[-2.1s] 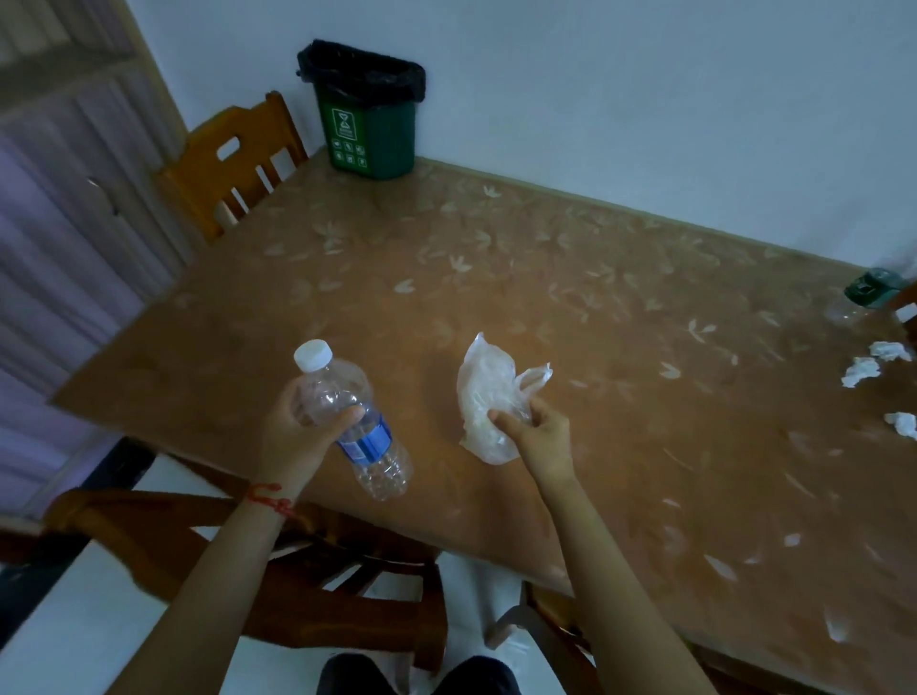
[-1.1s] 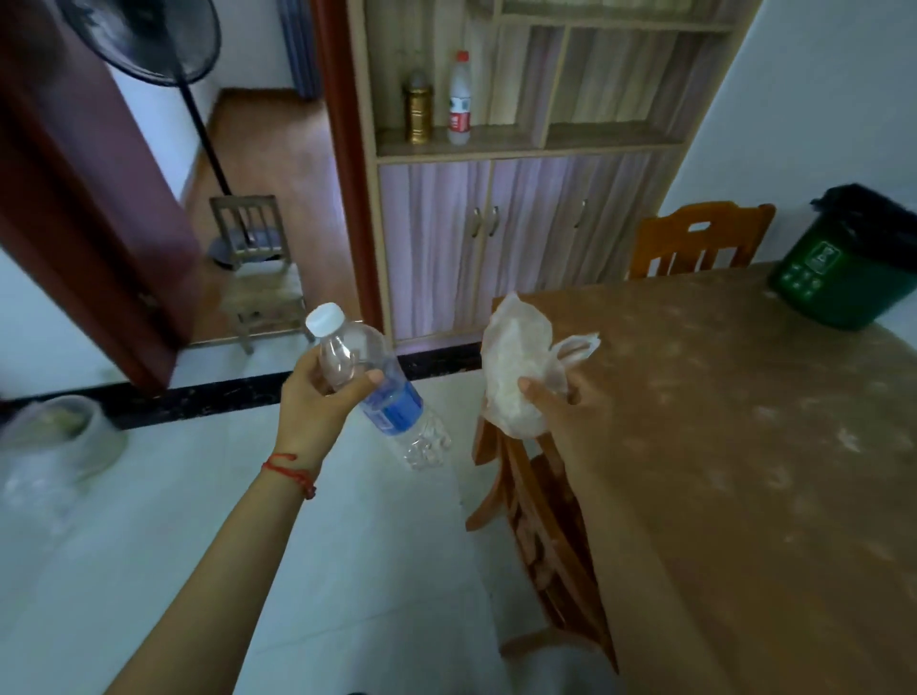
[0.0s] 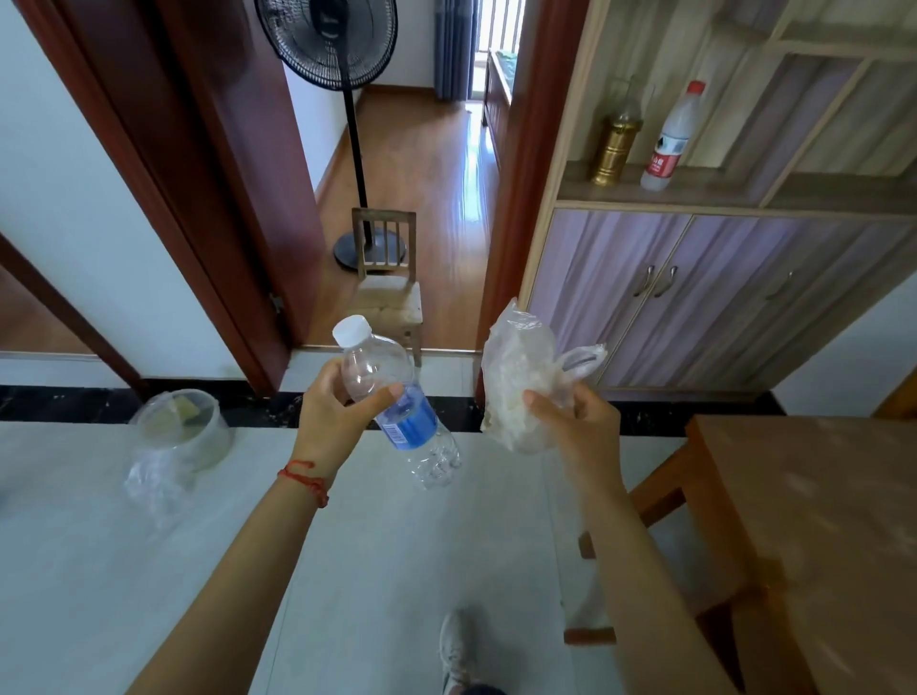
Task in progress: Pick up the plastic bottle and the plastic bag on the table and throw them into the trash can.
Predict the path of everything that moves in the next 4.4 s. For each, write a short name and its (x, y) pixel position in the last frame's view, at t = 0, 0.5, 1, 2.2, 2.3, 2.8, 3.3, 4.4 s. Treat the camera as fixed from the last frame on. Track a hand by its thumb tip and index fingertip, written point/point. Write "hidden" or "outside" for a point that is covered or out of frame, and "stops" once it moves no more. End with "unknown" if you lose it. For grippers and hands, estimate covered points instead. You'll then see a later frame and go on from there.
clear plastic bottle with blue label: (400, 404) (451, 263) (481, 186) (785, 187) (803, 190) (910, 173) outside outside
white plastic bag: (521, 377) (539, 254) (552, 202) (845, 265) (864, 262) outside outside outside
left hand: (394, 382)/(372, 357) (448, 258)/(434, 239) (483, 194)/(474, 181) (768, 235)/(785, 211) (786, 236)/(803, 216) (886, 222)/(906, 208) outside outside
right hand: (526, 393)/(541, 403) (540, 268)/(559, 274) (552, 214)/(561, 215) (839, 267)/(838, 282) (859, 264)/(857, 280) outside outside outside

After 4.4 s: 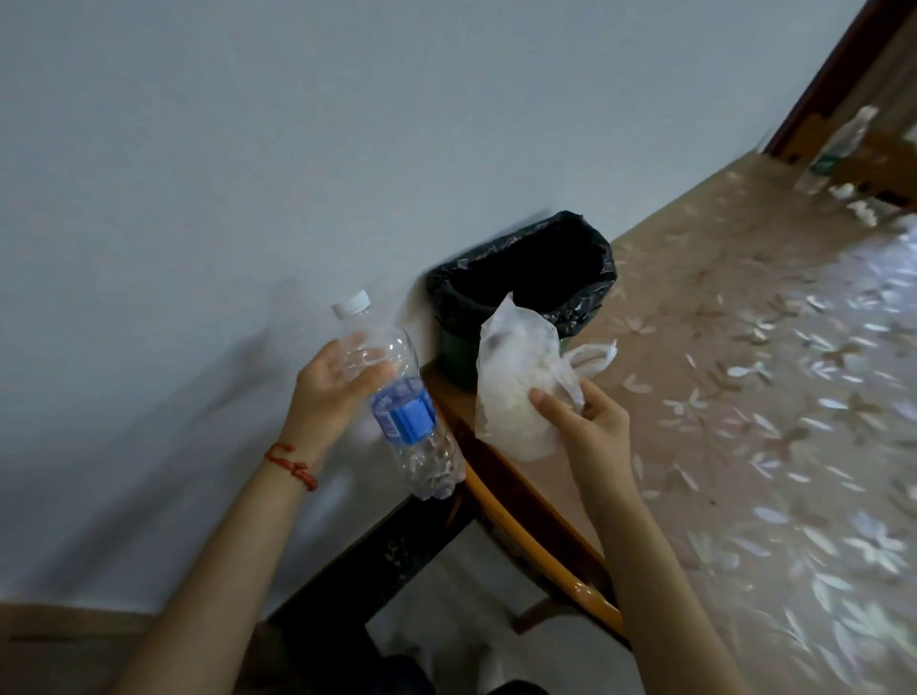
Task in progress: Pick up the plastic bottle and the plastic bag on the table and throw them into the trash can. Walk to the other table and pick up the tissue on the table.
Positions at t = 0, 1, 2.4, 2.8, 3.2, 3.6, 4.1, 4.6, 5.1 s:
clear plastic bottle with blue label: (401, 400) (463, 363) (492, 231) (487, 255) (516, 295) (516, 295) hidden hidden hidden
white plastic bag: (520, 377) (554, 243) hidden hidden hidden hidden hidden hidden hidden
left hand: (385, 362)/(370, 332) (438, 328)/(427, 310) (461, 204)/(425, 199) (480, 243)/(430, 236) (478, 322)/(449, 291) (493, 420)/(475, 372) (587, 469)/(583, 415) (832, 642)/(841, 575) outside
right hand: (532, 393)/(534, 385) (555, 244)/(560, 255) (559, 417)/(577, 384) (553, 424)/(567, 391) (545, 424)/(557, 391) (546, 435)/(562, 401) (644, 496)/(673, 467) outside outside

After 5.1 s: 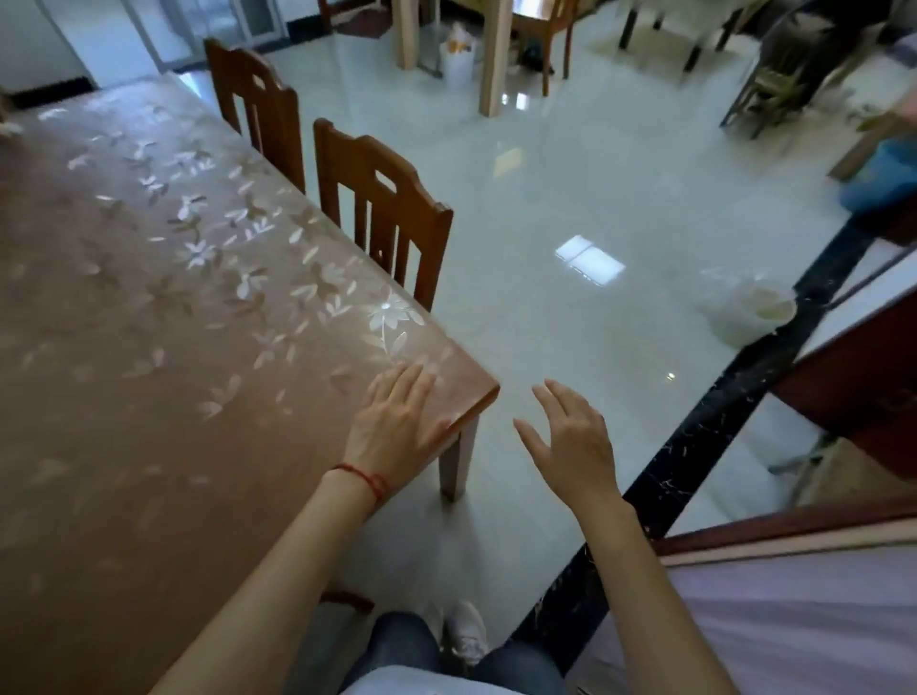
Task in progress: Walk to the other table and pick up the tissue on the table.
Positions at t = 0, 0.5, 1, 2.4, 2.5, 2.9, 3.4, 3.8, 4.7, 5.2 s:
left hand: (450, 412)/(433, 368) (567, 425)/(565, 381) (645, 373)/(640, 342) (650, 195)/(635, 185) (638, 189)/(622, 180) (567, 164)/(549, 158) (492, 110)/(476, 103) (446, 58)/(428, 63) (314, 14)/(301, 23) outside/(248, 3)
right hand: (519, 421)/(536, 388) (646, 469)/(677, 448) (714, 412)/(737, 398) (698, 200)/(700, 194) (686, 191)/(686, 185) (608, 150)/(605, 146) (521, 89)/(518, 85) (465, 44)/(461, 42) (339, 1)/outside outside

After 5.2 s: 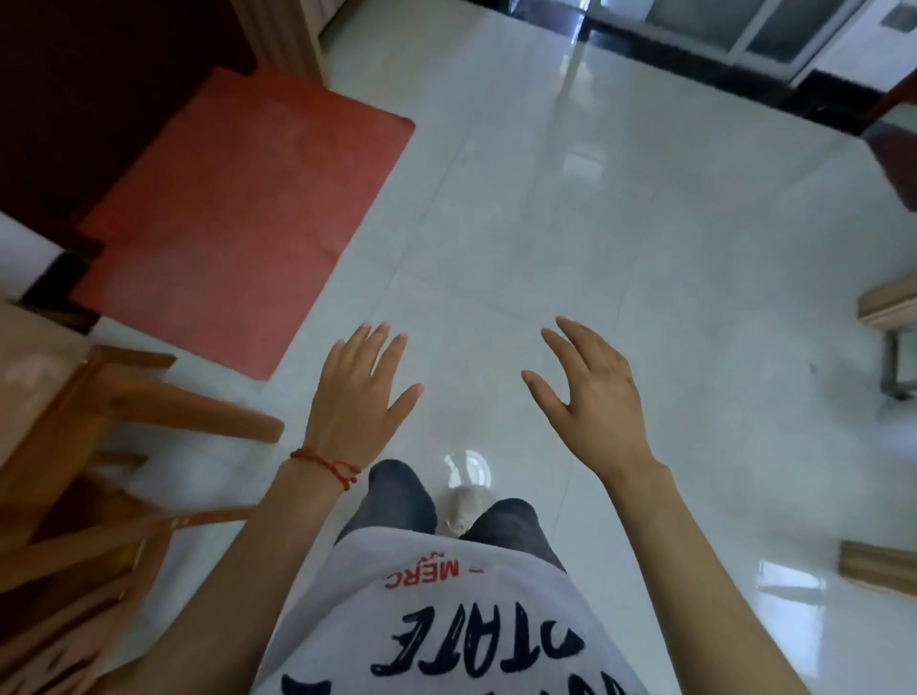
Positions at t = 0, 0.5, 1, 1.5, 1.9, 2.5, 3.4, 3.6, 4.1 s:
left hand: (427, 374)/(398, 346) (335, 186)/(314, 164) (218, 47)/(202, 72) outside/(80, 31) outside outside outside outside outside
right hand: (530, 373)/(548, 337) (414, 175)/(429, 153) (292, 36)/(297, 18) outside outside outside outside outside outside

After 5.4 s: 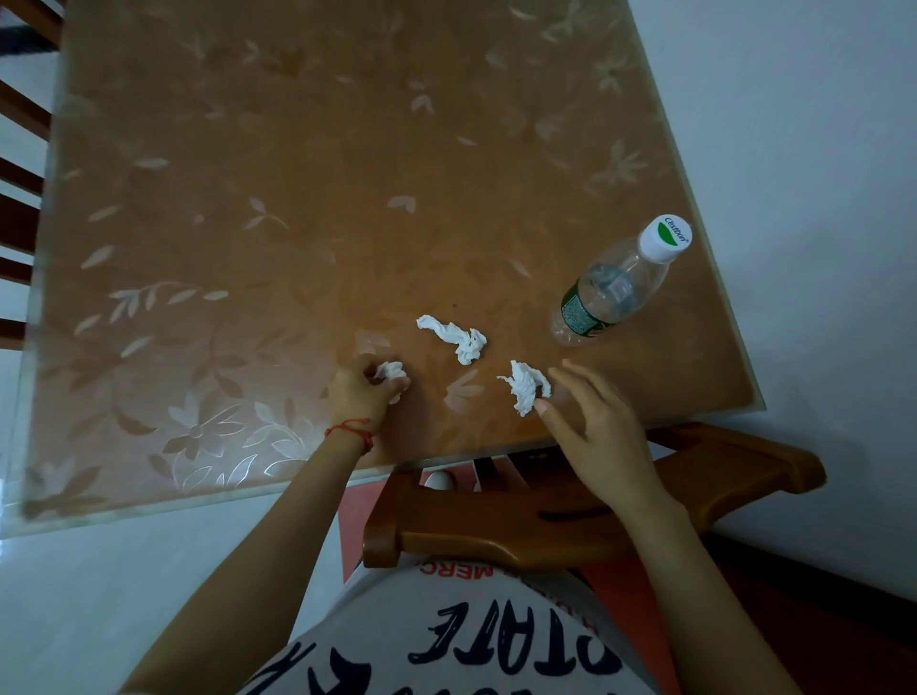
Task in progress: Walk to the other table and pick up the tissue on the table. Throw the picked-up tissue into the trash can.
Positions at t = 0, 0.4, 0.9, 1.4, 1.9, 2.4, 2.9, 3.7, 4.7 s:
crumpled white tissue: (390, 377) (405, 387) (392, 391) (348, 416) (265, 502) outside outside outside outside
crumpled white tissue: (526, 385) (526, 385) (507, 390) (478, 389) (405, 407) (188, 583) outside outside outside
left hand: (407, 377)/(390, 365) (417, 384)/(404, 382) (403, 388)/(390, 385) (359, 411)/(346, 416) (280, 494)/(268, 501) outside outside outside outside
right hand: (539, 401)/(545, 364) (512, 381)/(534, 353) (493, 394)/(504, 373) (461, 392)/(465, 370) (390, 420)/(392, 395) (166, 602)/(157, 577) outside outside outside

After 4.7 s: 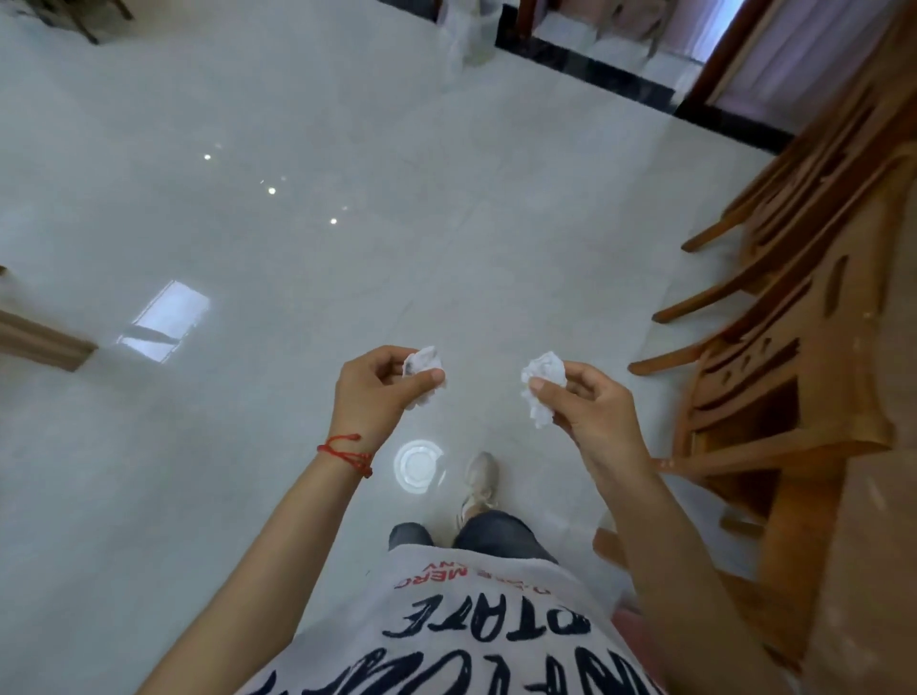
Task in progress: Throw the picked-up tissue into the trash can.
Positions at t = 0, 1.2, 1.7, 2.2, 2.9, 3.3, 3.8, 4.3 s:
crumpled white tissue: (424, 373) outside outside outside outside outside outside outside
crumpled white tissue: (543, 387) (687, 22) outside outside outside outside outside outside
left hand: (438, 371)/(429, 361) outside outside outside outside outside outside outside
right hand: (527, 380)/(537, 363) (679, 17)/(694, 5) outside outside outside outside outside outside

